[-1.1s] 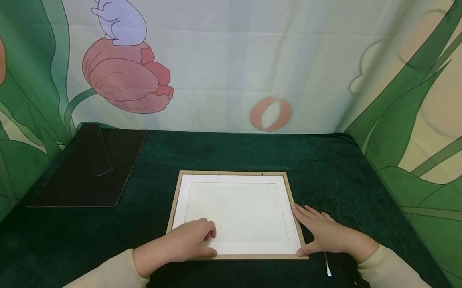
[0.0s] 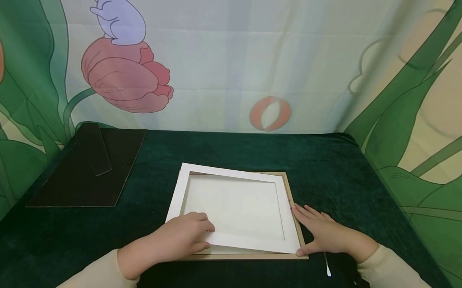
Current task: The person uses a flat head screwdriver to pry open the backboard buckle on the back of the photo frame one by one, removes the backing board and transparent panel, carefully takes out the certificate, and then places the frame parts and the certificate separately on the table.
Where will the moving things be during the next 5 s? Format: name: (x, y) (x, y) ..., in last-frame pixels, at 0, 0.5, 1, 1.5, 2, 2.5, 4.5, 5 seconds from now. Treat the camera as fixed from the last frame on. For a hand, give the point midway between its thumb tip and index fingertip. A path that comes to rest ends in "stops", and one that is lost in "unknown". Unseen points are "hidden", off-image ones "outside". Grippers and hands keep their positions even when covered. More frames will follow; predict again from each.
white rectangular mat border: (232, 208) (233, 197) (236, 178) (211, 152) (199, 165) (184, 176) hidden hidden
left hand: (214, 233) (209, 215) (190, 195) (159, 181) (147, 175) (139, 177) unknown

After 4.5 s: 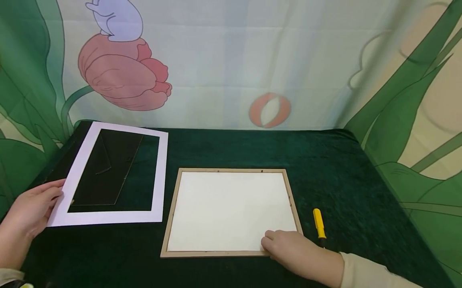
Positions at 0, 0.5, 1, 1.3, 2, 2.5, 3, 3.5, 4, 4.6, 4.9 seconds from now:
white rectangular mat border: hidden hidden (156, 167) (167, 167) stops
red-bordered certificate: (234, 210) (234, 210) (234, 210) (234, 210) (234, 210) (234, 210) (234, 210) (234, 210) (234, 208) (233, 204) (233, 200)
right hand: (265, 249) (267, 249) (267, 249) (266, 249) (264, 247) (263, 238) (270, 225) (272, 222) (270, 219) (260, 213) (256, 212)

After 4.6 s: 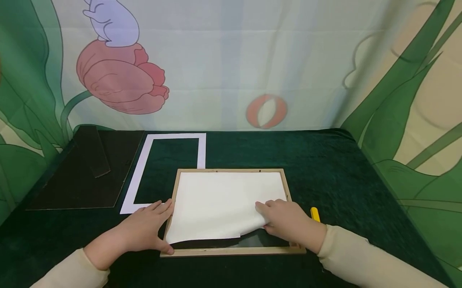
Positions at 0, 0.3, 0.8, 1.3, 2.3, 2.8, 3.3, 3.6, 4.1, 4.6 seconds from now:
red-bordered certificate: (230, 204) (230, 200) (234, 181) (244, 158) (279, 162) (292, 170) (302, 167) (307, 166) (318, 166) (328, 167)
right hand: (257, 213) (254, 212) (273, 194) (281, 176) (306, 167) (317, 172) (326, 172) (331, 171) (342, 173) (350, 175)

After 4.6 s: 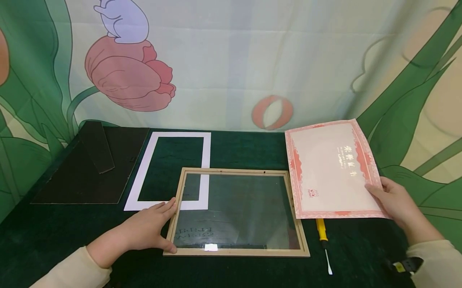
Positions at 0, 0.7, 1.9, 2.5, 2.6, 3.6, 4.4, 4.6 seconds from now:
red-bordered certificate: (334, 170) (337, 172) hidden (351, 175) (351, 176) (349, 176) (344, 174) (346, 174)

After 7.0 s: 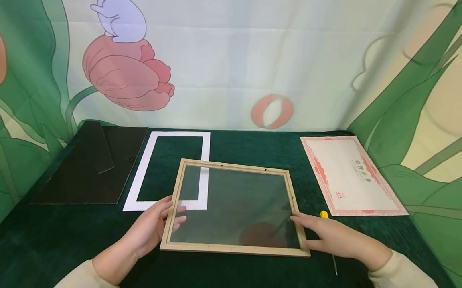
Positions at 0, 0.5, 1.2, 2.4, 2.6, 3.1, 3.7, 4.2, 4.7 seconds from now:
transparent panel: (235, 206) (236, 203) (237, 206) (237, 202) (238, 200) (243, 197) (249, 196) (260, 187) (267, 178)
left hand: (178, 193) (182, 195) (185, 204) (185, 203) (185, 204) (184, 204) (187, 205) (179, 216) (179, 220)

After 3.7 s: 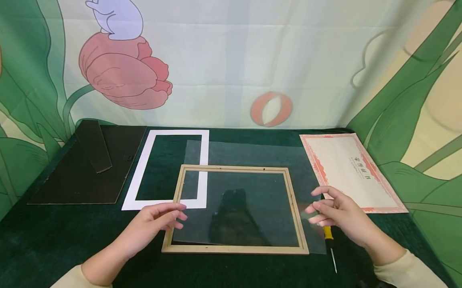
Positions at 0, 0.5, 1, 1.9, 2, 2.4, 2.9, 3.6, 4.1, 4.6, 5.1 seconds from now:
wooden photo frame: (235, 209) (235, 209) (235, 209) (233, 200) (231, 200) (226, 200) (223, 204) (206, 201) (167, 184) (142, 175) (150, 176)
transparent panel: (248, 194) (259, 185) (267, 177) (268, 175) (268, 175) (268, 173) (268, 172) (270, 169) (272, 167) (280, 165) (284, 166)
left hand: (186, 204) (178, 216) (178, 219) (181, 198) (181, 197) (175, 198) (173, 202) (154, 200) (120, 193) (101, 191) (107, 191)
right hand: (306, 195) (314, 192) (319, 190) (321, 188) (321, 188) (320, 187) (319, 186) (322, 186) (323, 186) (326, 183) (318, 181)

